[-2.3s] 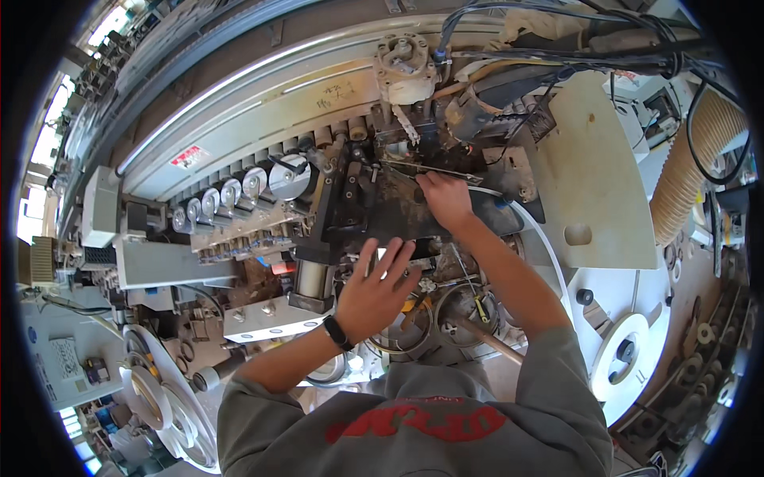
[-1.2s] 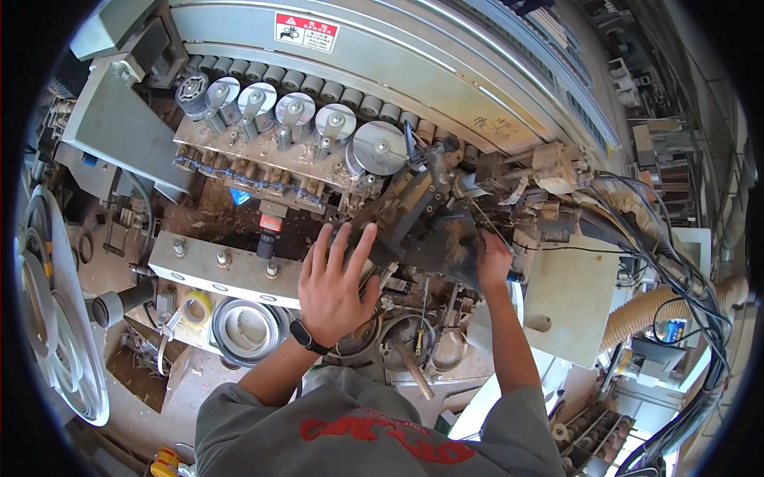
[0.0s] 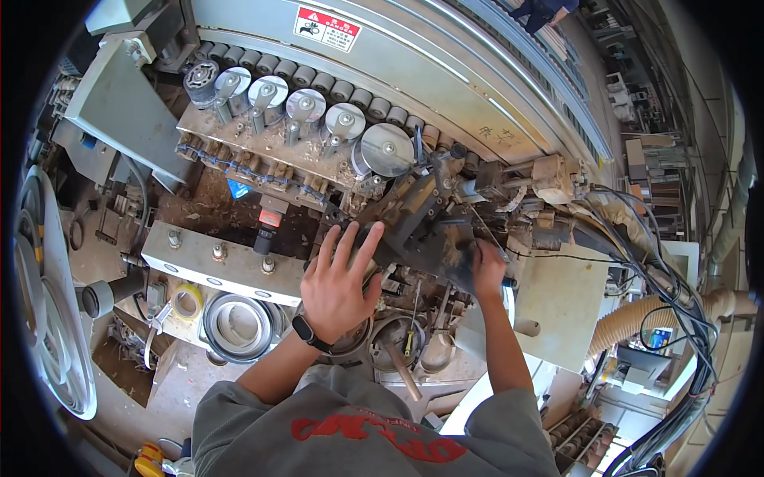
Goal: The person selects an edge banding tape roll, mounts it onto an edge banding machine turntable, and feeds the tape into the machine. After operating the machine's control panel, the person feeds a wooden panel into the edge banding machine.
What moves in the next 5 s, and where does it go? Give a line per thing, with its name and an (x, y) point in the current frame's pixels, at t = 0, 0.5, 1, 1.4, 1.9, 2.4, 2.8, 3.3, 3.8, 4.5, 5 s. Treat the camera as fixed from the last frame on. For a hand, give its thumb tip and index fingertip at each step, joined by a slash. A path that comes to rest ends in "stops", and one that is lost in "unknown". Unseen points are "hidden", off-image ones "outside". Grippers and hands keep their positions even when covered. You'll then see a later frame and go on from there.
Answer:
white edge banding tape strip: (500, 256) (483, 255) (488, 250) (483, 248) (483, 246) (484, 248) (506, 282) hidden hidden hidden hidden
right hand: (479, 256)/(479, 244) (480, 250)/(480, 241) (478, 249)/(477, 237) (484, 257)/(484, 246) (486, 256)/(486, 251) (486, 255)/(485, 249) (453, 334)/(466, 319) outside outside (485, 472)/(487, 471) outside

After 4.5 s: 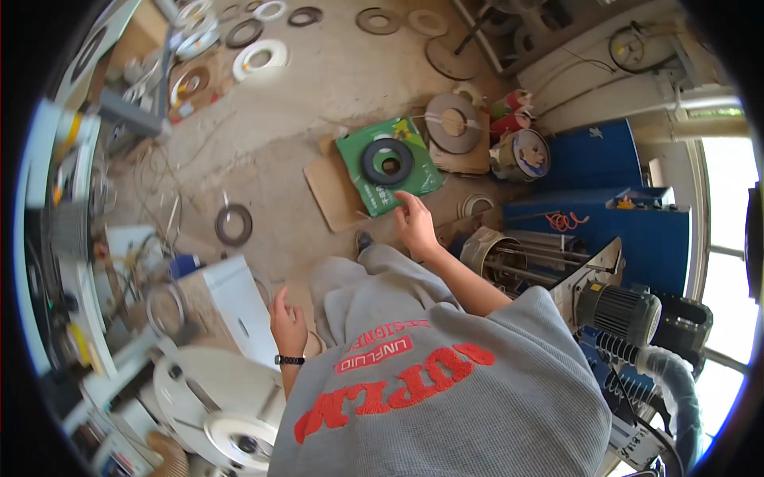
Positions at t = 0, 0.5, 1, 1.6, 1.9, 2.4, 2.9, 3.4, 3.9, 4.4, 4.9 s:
left hand: (294, 305)/(285, 286) (277, 196)/(281, 184) (348, 159)/(352, 155) (420, 185)/(423, 184) (431, 192)/(433, 192) (450, 195)/(453, 197) (402, 177)/(406, 176) (287, 209)/(285, 201) (217, 144)/(217, 142) (135, 90)/(133, 88) (82, 103)/(76, 101)
right hand: (400, 207)/(397, 192) (509, 220)/(511, 220) (621, 176)/(622, 180) (639, 191)/(639, 191) (636, 195)/(637, 193) (634, 193)/(635, 191) (600, 142)/(599, 137) (437, 90)/(424, 85) (333, 22)/(320, 17) (183, 13)/(174, 17) (98, 54)/(92, 50)

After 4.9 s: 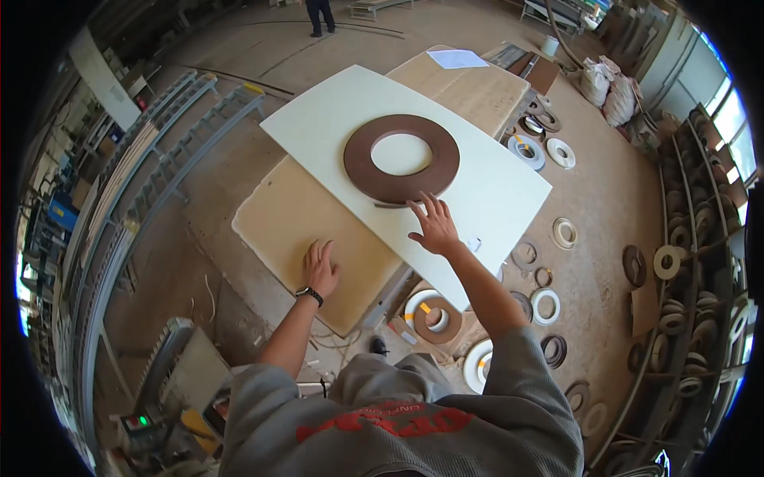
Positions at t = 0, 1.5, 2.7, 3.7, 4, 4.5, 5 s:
brown edge banding roll: (401, 157) (465, 100) (486, 97) stops
large white wooden panel: (408, 176) (395, 145) (385, 150) (316, 178) (283, 178) (197, 192) (167, 207)
left hand: (335, 265)/(330, 244) (323, 154)/(328, 138) (317, 111)/(316, 101) (311, 120)/(314, 130) (262, 140)/(263, 149) (262, 132)/(260, 143) (241, 174)/(241, 178)
right hand: (415, 228)/(415, 201) (434, 113)/(448, 104) (286, 175)/(305, 169) (240, 176)/(248, 175) (222, 185)/(231, 183) (134, 214)/(144, 215) (119, 195)/(129, 196)

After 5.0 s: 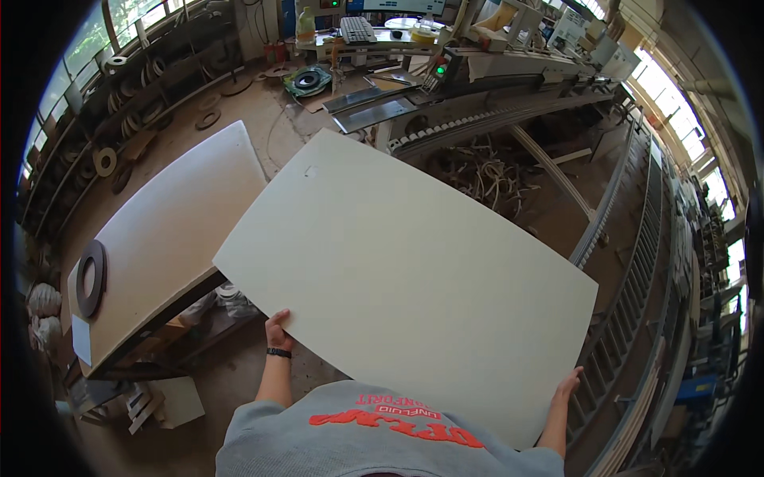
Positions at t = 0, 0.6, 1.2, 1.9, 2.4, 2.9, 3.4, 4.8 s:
large white wooden panel: (412, 280) (433, 242) (426, 197) (422, 199) (416, 169) (404, 155) (405, 148) (404, 144)
left hand: (285, 313)/(287, 308) (319, 227)/(324, 228) (327, 182)/(332, 188) (329, 179)/(336, 192) (330, 181)/(330, 202) (330, 99)/(329, 99) (379, 84)/(377, 92) (375, 79)/(374, 85)
right hand: (582, 358)/(565, 369) (554, 346)/(550, 355) (543, 313)/(551, 319) (540, 323)/(552, 318) (441, 165)/(449, 151) (414, 150)/(421, 134) (417, 146)/(425, 134) (417, 141)/(426, 132)

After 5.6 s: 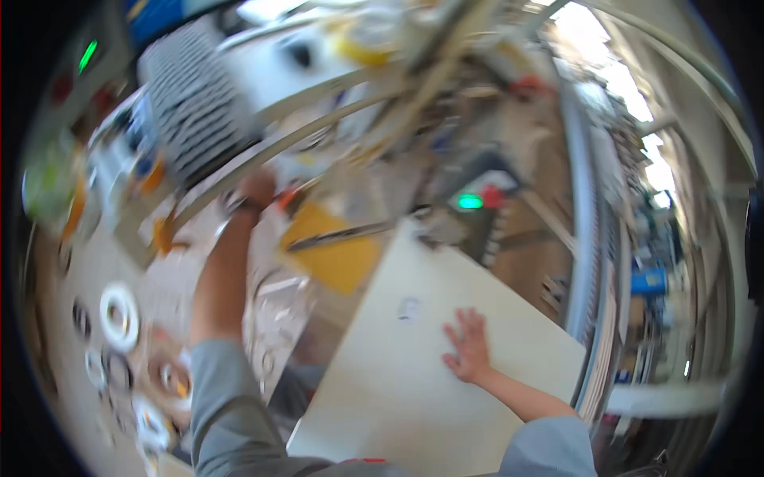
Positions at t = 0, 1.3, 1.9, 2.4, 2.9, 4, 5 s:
large white wooden panel: (430, 364) (475, 376) (462, 362) (448, 359) (457, 372) (449, 374) (442, 350)
left hand: (276, 182)/(275, 177) (384, 441)/(380, 434) (395, 439)/(387, 432) (403, 441)/(398, 434) (330, 427)/(314, 421) (364, 458)/(347, 448) (416, 455)/(418, 447)
right hand: (443, 355)/(445, 323) (557, 400)/(565, 393) (559, 394)/(557, 398) (568, 389)/(566, 396) (569, 388)/(567, 395) (564, 382)/(561, 388) (565, 391)/(560, 396)

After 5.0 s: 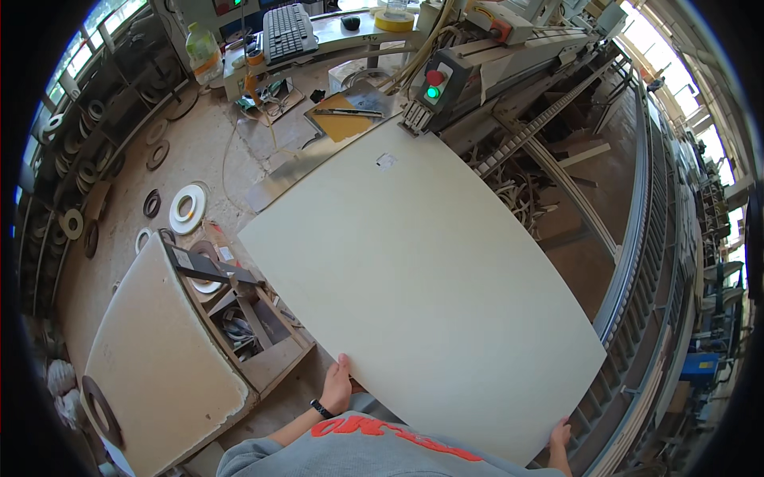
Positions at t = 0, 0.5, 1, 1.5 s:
large white wooden panel: (430, 286) (444, 262) (496, 239) (534, 218)
left hand: (342, 357)/(353, 362) (380, 323)/(389, 338) (431, 267)/(440, 285) (457, 229)/(461, 232)
right hand: (566, 418)/(560, 427) (582, 396)/(575, 409) (604, 354)/(595, 369) (610, 335)/(599, 348)

